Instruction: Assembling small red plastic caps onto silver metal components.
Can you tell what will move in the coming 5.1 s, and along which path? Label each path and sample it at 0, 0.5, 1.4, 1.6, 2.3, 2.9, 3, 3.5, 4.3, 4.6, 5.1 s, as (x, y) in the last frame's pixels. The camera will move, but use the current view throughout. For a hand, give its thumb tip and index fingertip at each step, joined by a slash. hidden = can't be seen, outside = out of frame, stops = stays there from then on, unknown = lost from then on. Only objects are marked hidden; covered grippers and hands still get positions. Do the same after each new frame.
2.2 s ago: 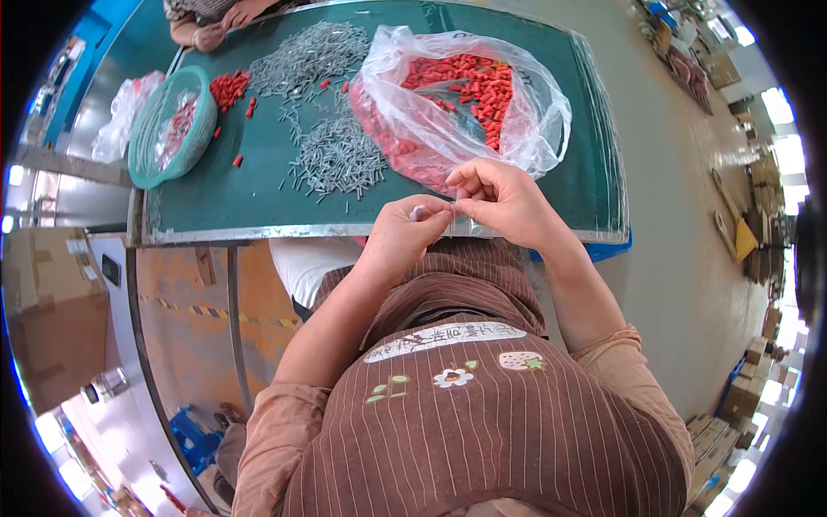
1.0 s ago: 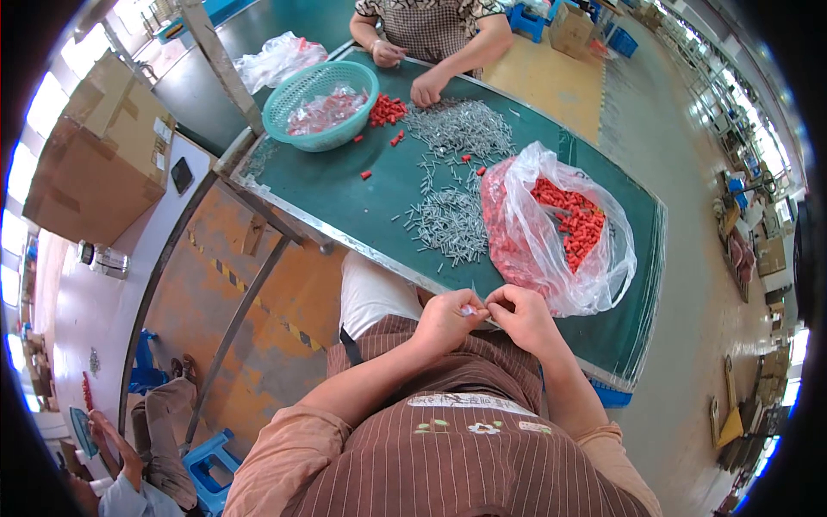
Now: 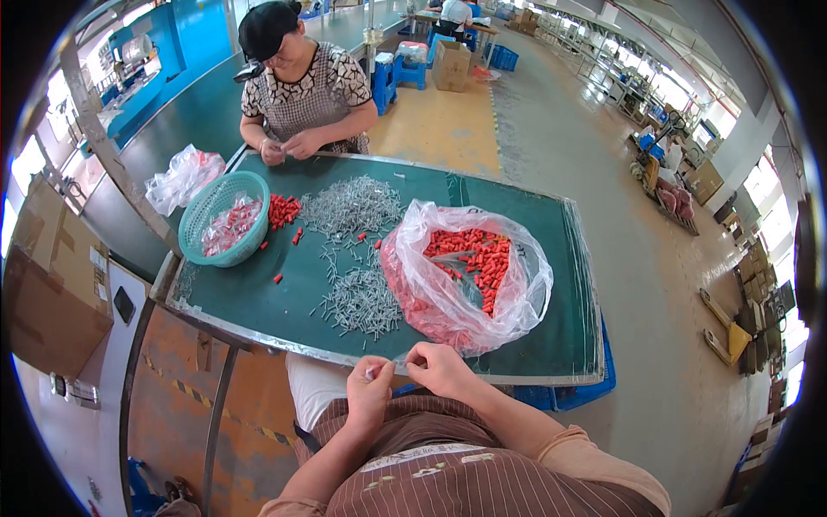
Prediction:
small clear zip bag: (399, 367) (387, 358) (379, 346) (384, 338) (391, 327) (392, 327) (395, 326) (383, 325) (385, 337) (391, 333) (413, 332)
bunch of empty clear zip bags: (372, 374) (365, 369) (358, 348) (362, 339) (376, 323) (375, 324) (380, 323) (352, 323) (351, 334) (368, 334) (394, 331)
pinch of silver screws: hidden hidden (394, 298) (396, 298) (389, 322) (391, 326) (394, 325) hidden hidden hidden hidden
pinch of red plastic caps: hidden hidden hidden hidden hidden hidden hidden hidden hidden (470, 277) (445, 303)
left hand: (394, 366)/(393, 366) (375, 361)/(378, 362) (374, 346)/(372, 351) (376, 338)/(373, 342) (388, 324)/(382, 328) (389, 325)/(386, 331) (390, 325)/(387, 330) (374, 325)/(371, 329) (374, 335)/(370, 341) (384, 334)/(384, 337) (413, 332)/(409, 335)
right hand: (408, 368)/(411, 363) (393, 346)/(392, 337) (396, 292)/(393, 289) (401, 294)/(399, 290) (396, 318)/(392, 314) (401, 322)/(398, 319) (401, 323)/(398, 318) (472, 262)/(467, 254) (448, 303)/(446, 308) (469, 281)/(468, 273) (426, 334)/(418, 326)

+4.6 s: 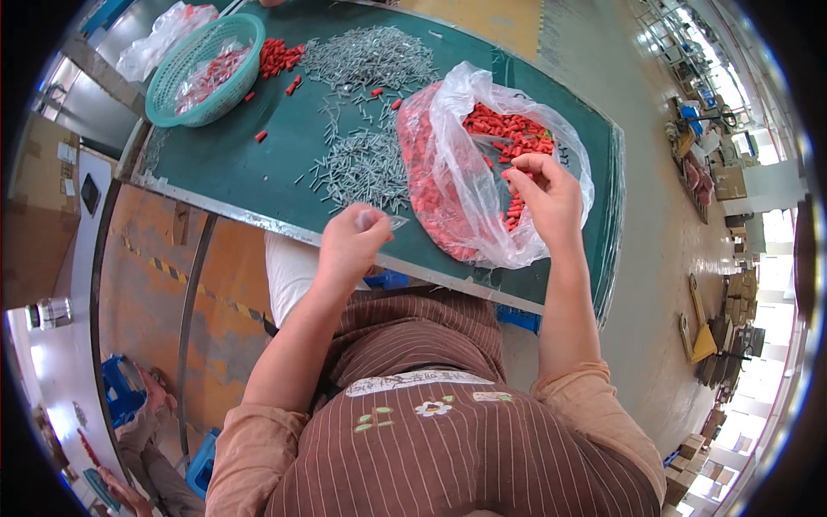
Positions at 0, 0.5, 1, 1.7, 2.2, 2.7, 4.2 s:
small clear zip bag: (394, 222) (425, 229) (430, 230) (441, 247) (442, 244) (450, 246) hidden
bunch of empty clear zip bags: (366, 220) (400, 221) (409, 226) (407, 236) (412, 245) (407, 244) (402, 231)
pinch of red plastic caps: (508, 176) (473, 202) (433, 232) (441, 252) (446, 251) (452, 251) hidden
left hand: (387, 222)/(385, 227) (424, 227)/(418, 230) (426, 229)/(421, 232) (437, 241)/(436, 241) (436, 246)/(433, 244) (437, 244)/(434, 245) (425, 249)/(438, 223)
right hand: (505, 181)/(507, 171) (443, 237)/(435, 224) (445, 240)/(433, 209) (451, 244)/(449, 238) (452, 250)/(449, 239) (458, 242)/(456, 228) (652, 249)/(653, 245)

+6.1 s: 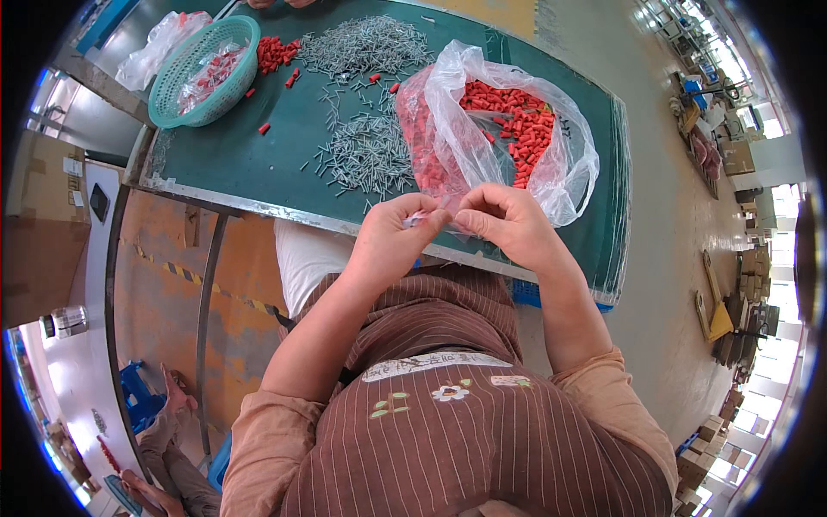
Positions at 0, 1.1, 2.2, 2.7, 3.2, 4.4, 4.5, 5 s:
small clear zip bag: (455, 222) (453, 212) (440, 223) (393, 223) (389, 220) (411, 191) stops
bunch of empty clear zip bags: (415, 220) (404, 209) (401, 230) (363, 240) (358, 233) (391, 188) stops
pinch of silver screws: hidden hidden hidden hidden (400, 160) (412, 185) (412, 186) hidden
left hand: (448, 219)/(445, 213) (439, 209)/(441, 215) (435, 229)/(427, 234) (377, 230)/(380, 234) (375, 226)/(375, 229) (404, 195)/(399, 200) stops
right hand: (462, 218)/(463, 218) (470, 211)/(467, 208) (450, 230)/(448, 228) (402, 192)/(402, 179) (405, 163)/(404, 155) (425, 187)/(420, 182) (427, 189)/(421, 187) (427, 182)/(415, 169)

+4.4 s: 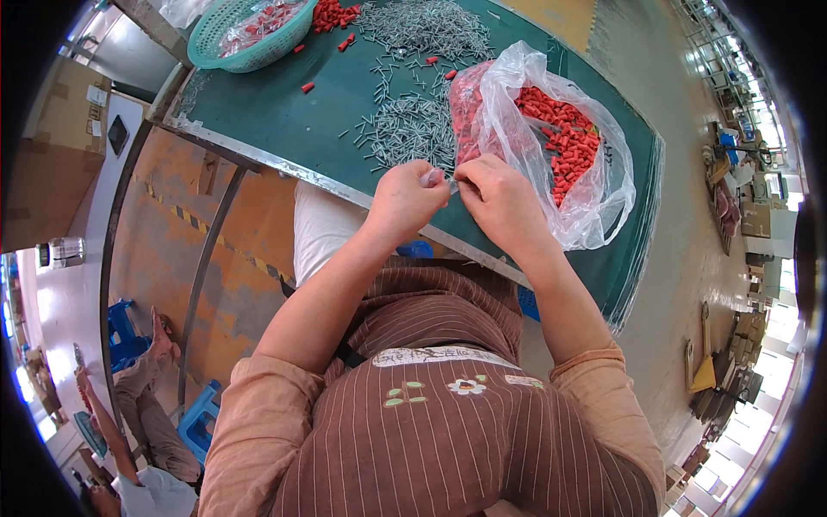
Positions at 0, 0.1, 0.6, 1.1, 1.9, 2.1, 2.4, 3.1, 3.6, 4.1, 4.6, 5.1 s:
small clear zip bag: (451, 185) (453, 185) (453, 183) (462, 190) (469, 185) (471, 188) (445, 183) (448, 191) (461, 193) (468, 201) (474, 208) (485, 216)
bunch of empty clear zip bags: (430, 177) (433, 177) (434, 177) (442, 177) (439, 179) (448, 182) (421, 188) (419, 196) (435, 192) (446, 193) (450, 194) (453, 197)
pinch of red plastic caps: hidden hidden hidden hidden hidden hidden hidden (552, 197) (539, 185) (510, 193) (476, 204) (483, 214)
left hand: (442, 188)/(436, 191) (445, 189)/(440, 193) (446, 188)/(440, 193) (467, 188)/(463, 198) (450, 188)/(445, 187) (460, 190)/(453, 191) (440, 190)/(435, 194) (440, 198)/(437, 200) (451, 194)/(446, 196) (467, 200)/(461, 203) (471, 199)/(465, 202) (484, 208)/(479, 205)
right hand: (468, 184)/(463, 179) (469, 187)/(463, 183) (472, 181)/(462, 164) (464, 172)/(460, 154) (505, 182)/(500, 173) (480, 192)/(477, 197) (559, 171)/(560, 169) (549, 207)/(554, 201) (544, 183)/(544, 179) (484, 209)/(483, 198) (489, 211)/(488, 201) (492, 219)/(490, 209)

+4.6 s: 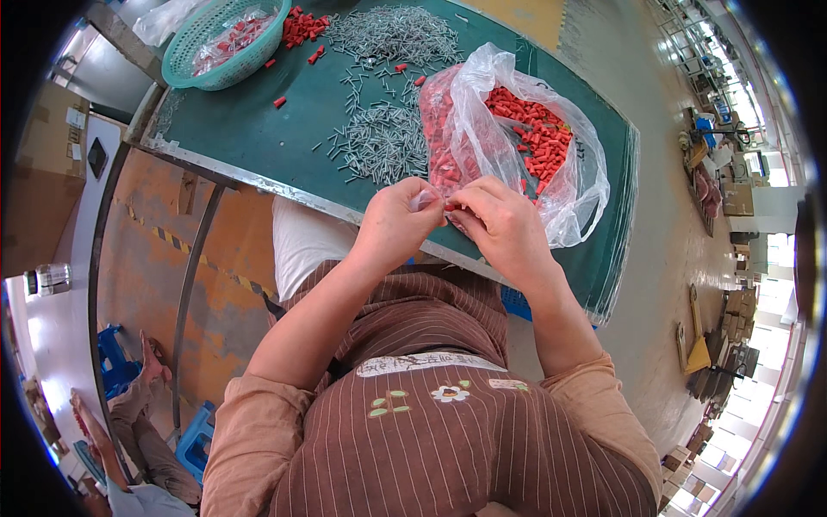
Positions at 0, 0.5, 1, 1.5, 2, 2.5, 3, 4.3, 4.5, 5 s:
small clear zip bag: (447, 212) (459, 219) (464, 221) (448, 209) (460, 212) (469, 222) hidden hidden hidden hidden
bunch of empty clear zip bags: (423, 200) (426, 204) (425, 212) (407, 212) (413, 206) (429, 214) (449, 233) (428, 216) (424, 213) (424, 220)
pinch of red plastic caps: (448, 208) (456, 218) (464, 227) hidden hidden hidden hidden hidden hidden hidden
left hand: (444, 203)/(438, 207) (457, 211)/(452, 209) (454, 216)/(452, 218) (444, 214)/(441, 214) (442, 210)/(442, 210) (459, 221)/(459, 221) (479, 238)/(471, 243) (446, 205)/(449, 224) (458, 206)/(455, 214) (455, 232)/(450, 234)
right hand: (462, 214)/(460, 205) (466, 222)/(463, 212) (473, 219)/(470, 209) (469, 216)/(470, 201) (478, 222)/(481, 203) (481, 232)/(484, 217) (527, 255)/(532, 251) (495, 217)/(497, 217) (485, 228)/(489, 225) (476, 228)/(476, 222)

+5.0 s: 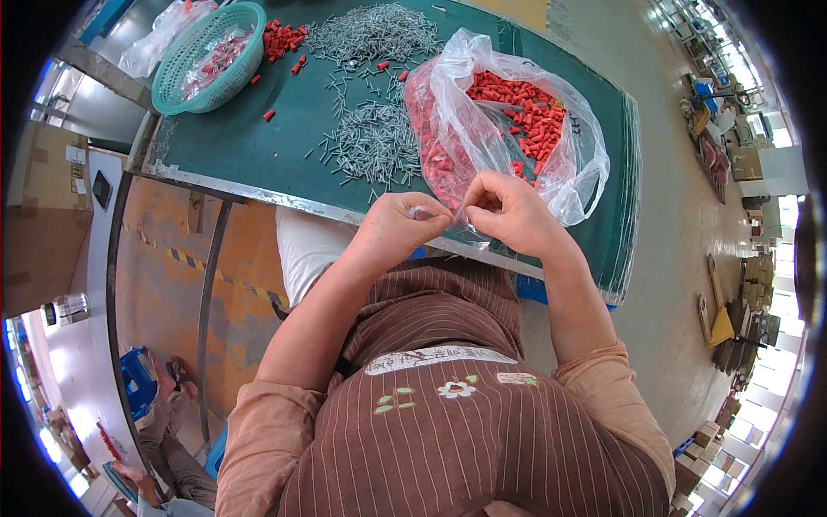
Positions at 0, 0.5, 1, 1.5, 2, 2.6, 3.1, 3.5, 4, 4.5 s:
small clear zip bag: (468, 227) (446, 215) (424, 207) (385, 200) (379, 200) (384, 194) (378, 194) (379, 190) (400, 184) (413, 180)
bunch of empty clear zip bags: (420, 212) (418, 214) (396, 224) (359, 215) (349, 215) (358, 195) (351, 201) (354, 193) (380, 179) (385, 177)
pinch of silver screws: hidden hidden hidden hidden (393, 140) (405, 146) (392, 144) (394, 135) (398, 179) hidden
left hand: (451, 221)/(447, 223) (445, 217)/(436, 222) (427, 222)/(419, 227) (374, 206)/(378, 212) (364, 208)/(368, 207) (376, 194)/(377, 196) (368, 199)/(367, 202) (372, 192)/(370, 197) (404, 185)/(400, 189) (404, 187)/(403, 189)
right hand: (472, 214)/(472, 208) (452, 213)/(451, 207) (437, 218)/(435, 213) (403, 174)/(399, 163) (398, 141)/(397, 136) (410, 140)/(404, 137) (396, 145)/(399, 142) (406, 138)/(409, 139) (407, 184)/(404, 179) (432, 183)/(421, 167)

